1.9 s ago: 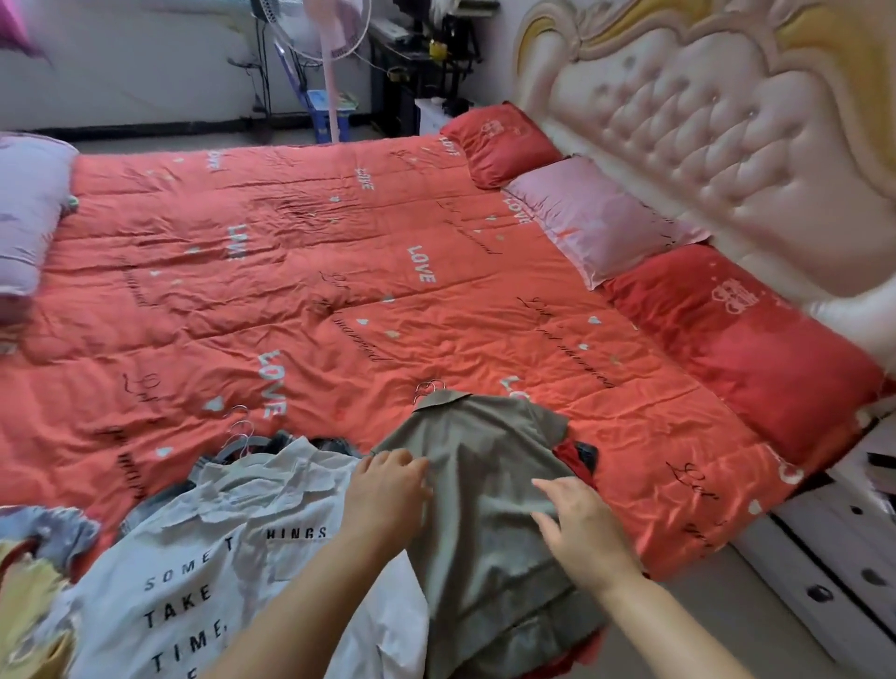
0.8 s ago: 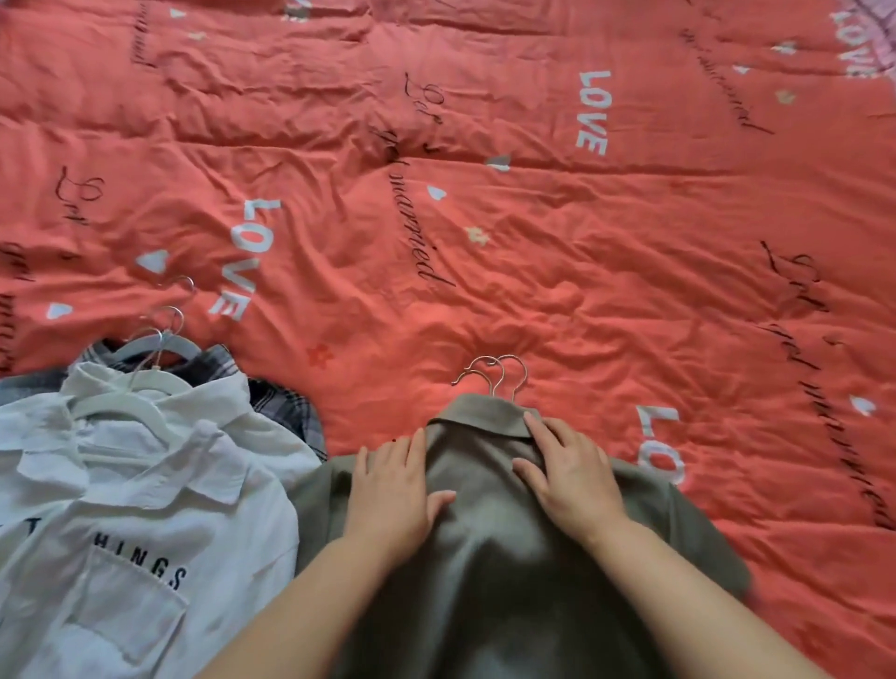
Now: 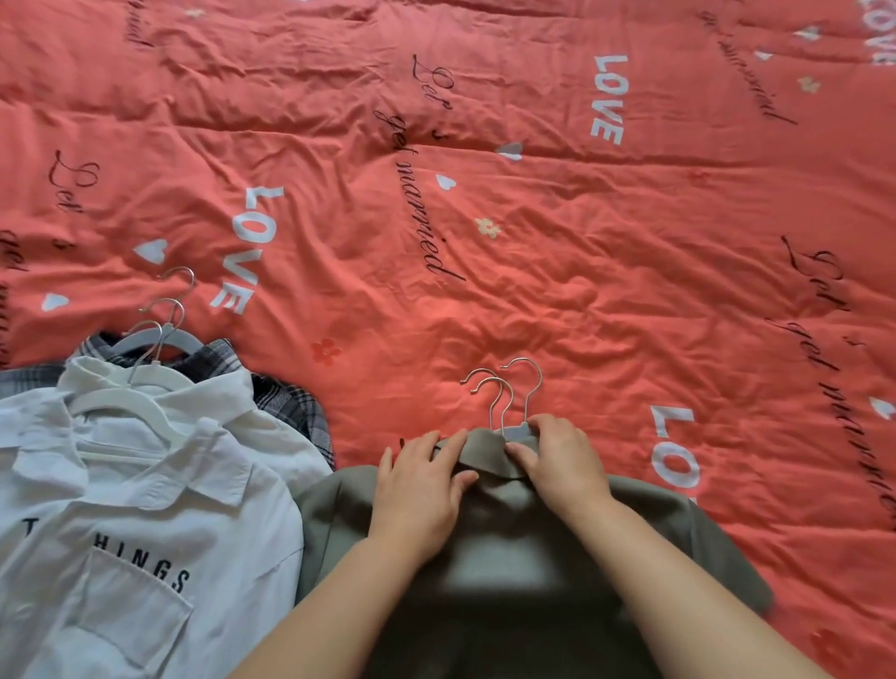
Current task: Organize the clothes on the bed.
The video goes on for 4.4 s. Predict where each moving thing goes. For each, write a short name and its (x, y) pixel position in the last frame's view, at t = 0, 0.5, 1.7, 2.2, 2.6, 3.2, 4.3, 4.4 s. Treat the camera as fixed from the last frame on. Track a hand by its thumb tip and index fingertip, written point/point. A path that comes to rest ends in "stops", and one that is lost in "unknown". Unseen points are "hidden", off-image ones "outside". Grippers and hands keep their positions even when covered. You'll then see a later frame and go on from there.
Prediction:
stack of hangered clothes with olive green shirt: (504, 595) (506, 605) hidden hidden hidden hidden outside outside
left hand: (470, 459)/(465, 414) (463, 466)/(459, 433) unknown
right hand: (506, 439)/(525, 421) (503, 478)/(524, 428) unknown

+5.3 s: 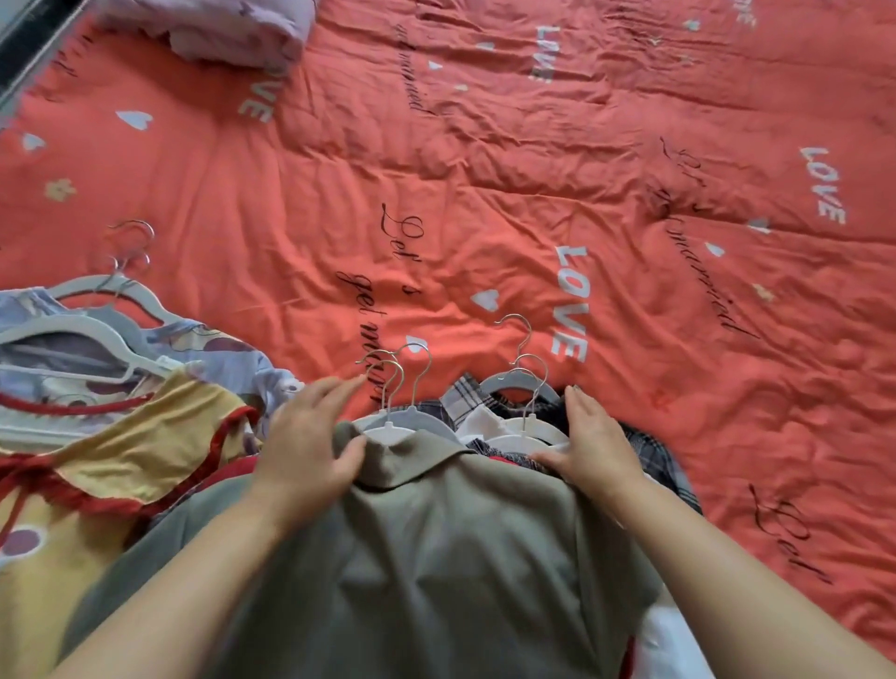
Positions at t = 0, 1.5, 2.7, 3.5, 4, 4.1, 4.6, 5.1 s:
stack of hangered clothes with olive green shirt: (406, 581) (469, 604) (800, 562) (709, 541) (750, 585) (757, 604) outside hidden
stack of hangered clothes with white lettered shirt: (658, 616) (693, 638) outside outside stops
left hand: (370, 432)/(366, 381) (572, 462)/(576, 358) outside (709, 442)/(684, 367) (727, 497)/(778, 404) (734, 508)/(791, 412) outside unknown
right hand: (525, 449)/(567, 380) (591, 501)/(618, 407) outside (755, 459)/(783, 397) (788, 530)/(833, 414) (795, 541)/(848, 419) outside unknown

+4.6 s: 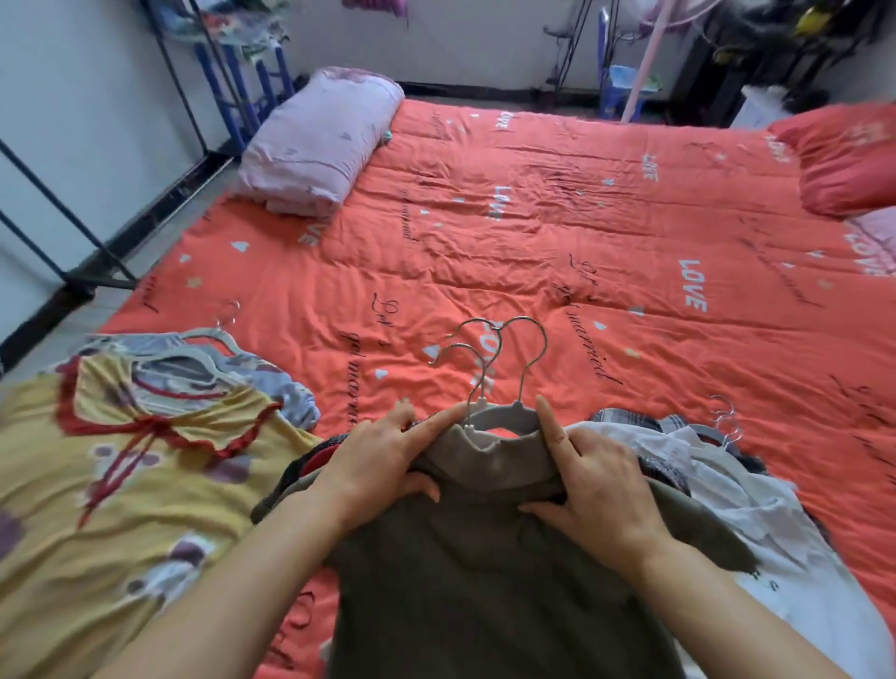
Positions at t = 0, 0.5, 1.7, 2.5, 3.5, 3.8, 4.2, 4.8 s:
stack of hangered clothes with olive green shirt: (483, 588) outside (236, 547) (363, 520) stops
left hand: (446, 487)/(459, 398) outside/(105, 658) (281, 435)/(294, 357) (363, 484)/(361, 424) (263, 499)/(281, 448) (190, 515)/(219, 456) (73, 585)/(109, 507) outside
right hand: (521, 514)/(543, 393) outside/(407, 531) (338, 477)/(362, 376) (384, 484)/(419, 462) (335, 528)/(369, 487) (292, 551)/(335, 496) (221, 597)/(268, 525) (82, 557)/(135, 498)

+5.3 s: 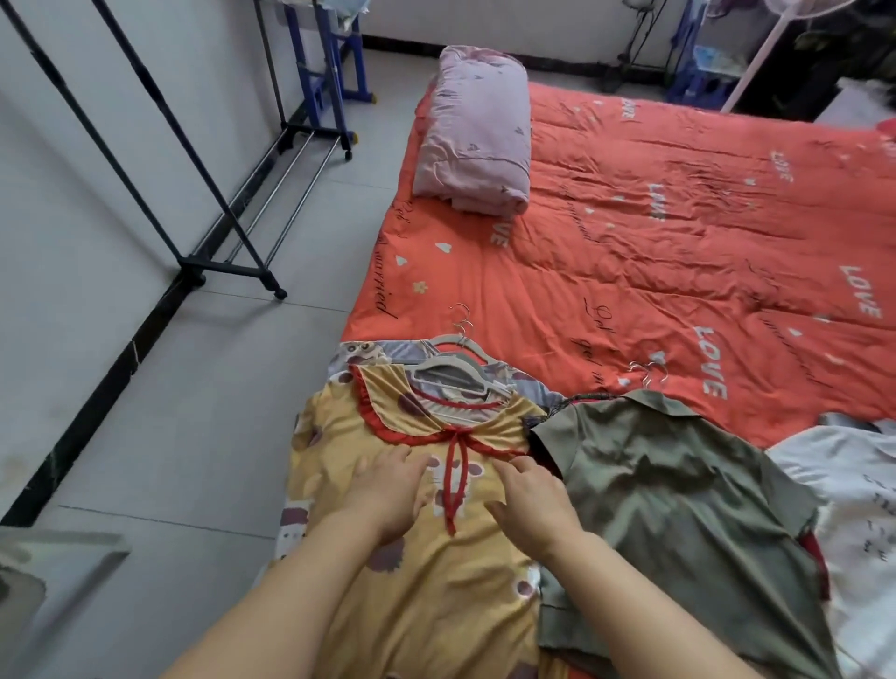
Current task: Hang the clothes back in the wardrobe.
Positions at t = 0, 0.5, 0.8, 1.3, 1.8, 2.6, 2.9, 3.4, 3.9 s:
yellow nightdress with red trim on hanger: (427, 560) (427, 560) (435, 560) (423, 525) (412, 511) (240, 631) (182, 672) outside hidden
left hand: (432, 484)/(435, 444) (427, 427)/(425, 394) (428, 433)/(425, 402) (381, 373)/(377, 338) (349, 376)/(362, 360) outside unknown
right hand: (484, 491)/(490, 457) (467, 398)/(471, 376) (469, 379)/(472, 369) (440, 354)/(425, 341) (454, 344)/(438, 303) (421, 620)/(414, 577) (262, 472)/(190, 472) unknown

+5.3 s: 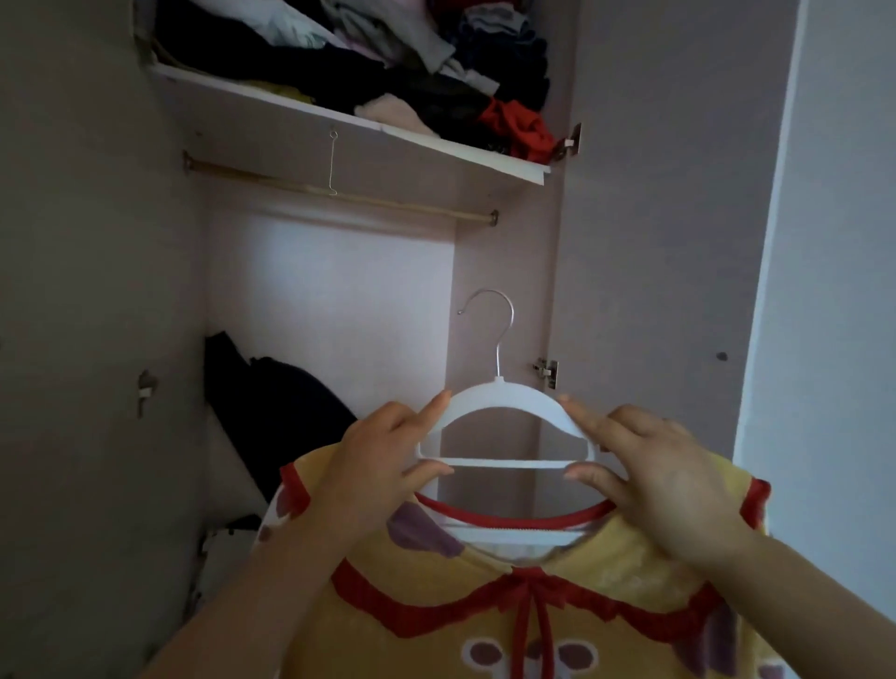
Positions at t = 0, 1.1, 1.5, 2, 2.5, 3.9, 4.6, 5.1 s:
yellow nightdress with red trim on hanger: (518, 630) (468, 345) (460, 319) (474, 303) (478, 310) (481, 382) hidden hidden
left hand: (455, 454)/(444, 370) (440, 294)/(436, 263) (448, 279)/(443, 256) (470, 270)/(465, 253) (470, 294)/(467, 275) (479, 514)/(469, 487) outside unknown
right hand: (564, 465)/(564, 398) (488, 305)/(490, 283) (471, 266)/(470, 247) (481, 246)/(486, 234) (483, 262)/(487, 248) (536, 532)/(542, 500) outside unknown

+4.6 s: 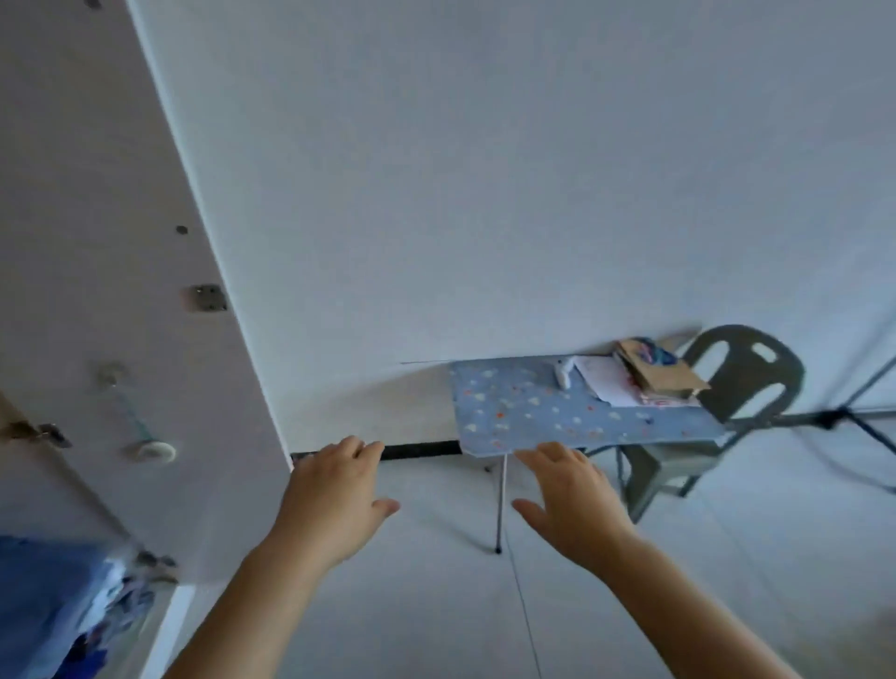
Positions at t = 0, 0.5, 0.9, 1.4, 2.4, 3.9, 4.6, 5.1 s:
cream floral sleeveless dress on hanger: hidden outside outside outside outside outside (454, 565) (133, 552)
left hand: (410, 483)/(390, 427) outside outside outside outside outside (601, 512)/(596, 386) outside
right hand: (504, 488)/(507, 436) outside outside outside outside outside (717, 419)/(747, 355) (174, 319)/(78, 233)

